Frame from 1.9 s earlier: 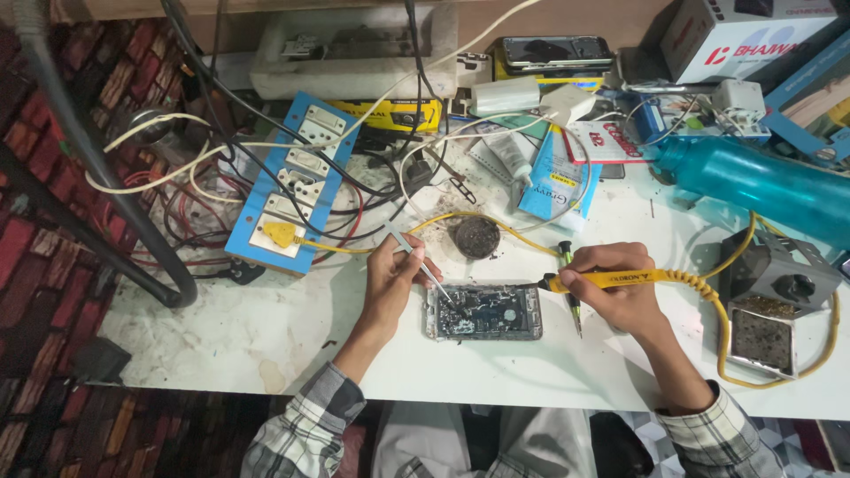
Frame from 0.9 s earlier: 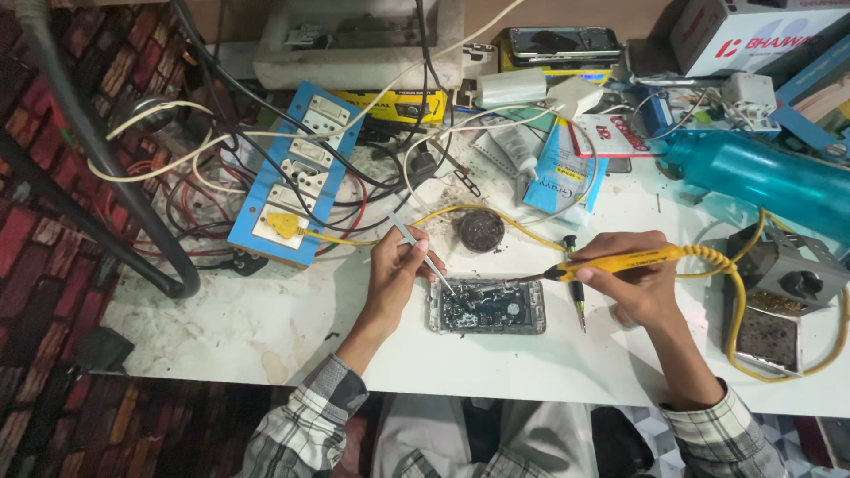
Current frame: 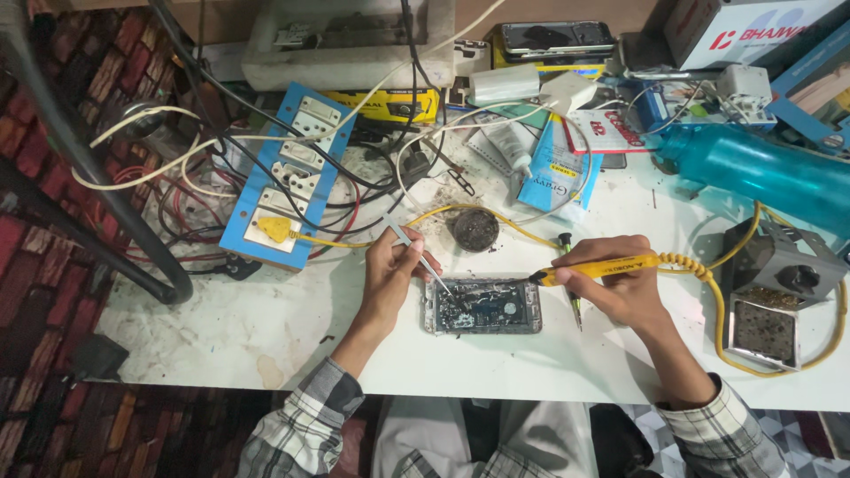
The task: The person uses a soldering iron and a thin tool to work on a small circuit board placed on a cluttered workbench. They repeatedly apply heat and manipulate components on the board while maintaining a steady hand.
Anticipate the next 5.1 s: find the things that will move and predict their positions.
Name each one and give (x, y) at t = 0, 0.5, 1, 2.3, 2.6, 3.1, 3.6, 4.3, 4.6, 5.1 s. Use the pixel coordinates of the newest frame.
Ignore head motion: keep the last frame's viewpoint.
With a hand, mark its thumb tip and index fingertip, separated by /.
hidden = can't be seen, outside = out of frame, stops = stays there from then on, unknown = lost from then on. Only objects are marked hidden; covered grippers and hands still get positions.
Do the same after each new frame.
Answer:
yellow soldering iron: (594, 270) (594, 270) (598, 269) (596, 270) (591, 271) (586, 276) (598, 273) (606, 269) (619, 264) (612, 267)
right hand: (560, 272)/(558, 264) (557, 275)/(556, 269) (561, 273)/(559, 267) (557, 273)/(557, 270) (554, 275)/(553, 271) (549, 280)/(548, 274) (561, 274)/(563, 276) (570, 269)/(570, 270) (586, 259)/(590, 261) (579, 265)/(584, 267)

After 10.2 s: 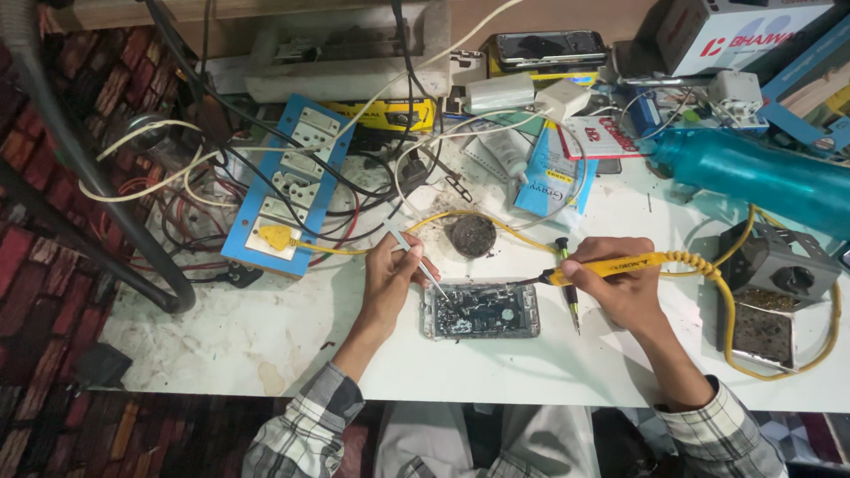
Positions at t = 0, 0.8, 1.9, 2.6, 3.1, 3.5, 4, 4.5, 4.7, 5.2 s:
yellow soldering iron: (604, 268) (617, 265) (615, 268) (610, 269) (616, 267) (618, 265) (620, 263) stops
right hand: (566, 264)/(569, 269) (584, 264)/(585, 268) (580, 268)/(584, 272) (572, 270)/(578, 275) (580, 267)/(581, 272) (583, 266)/(586, 269) (583, 264)/(587, 269) (590, 261)/(593, 266) stops

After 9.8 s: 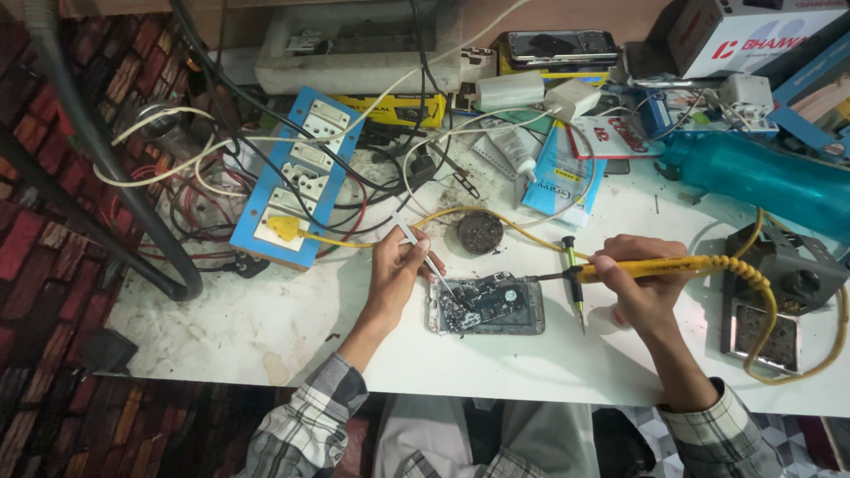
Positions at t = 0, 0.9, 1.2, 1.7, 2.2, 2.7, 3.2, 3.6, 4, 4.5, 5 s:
yellow soldering iron: (631, 268) (598, 284) (597, 287) (596, 286) (597, 287) (597, 287) (594, 285) (593, 288) stops
right hand: (599, 258)/(598, 261) (558, 275)/(562, 279) (561, 276)/(566, 283) (560, 275)/(564, 278) (561, 276)/(564, 281) (559, 279)/(565, 284) (556, 276)/(563, 283) (558, 292)/(560, 283) (554, 278)/(560, 282) (555, 293)/(559, 286) (554, 284)/(564, 287)

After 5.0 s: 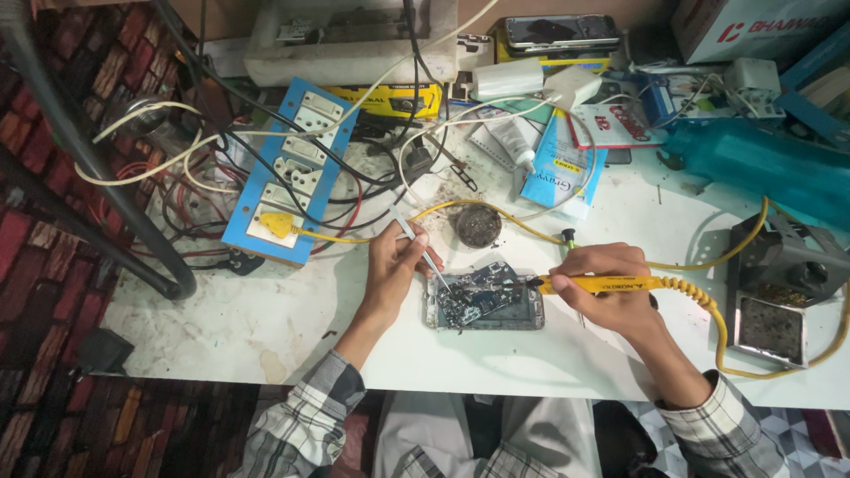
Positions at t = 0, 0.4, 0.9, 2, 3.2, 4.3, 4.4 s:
right hand: (553, 277)/(563, 279) (552, 287)/(559, 281) (554, 277)/(559, 275) (553, 281)/(558, 279) (548, 294)/(551, 283) stops

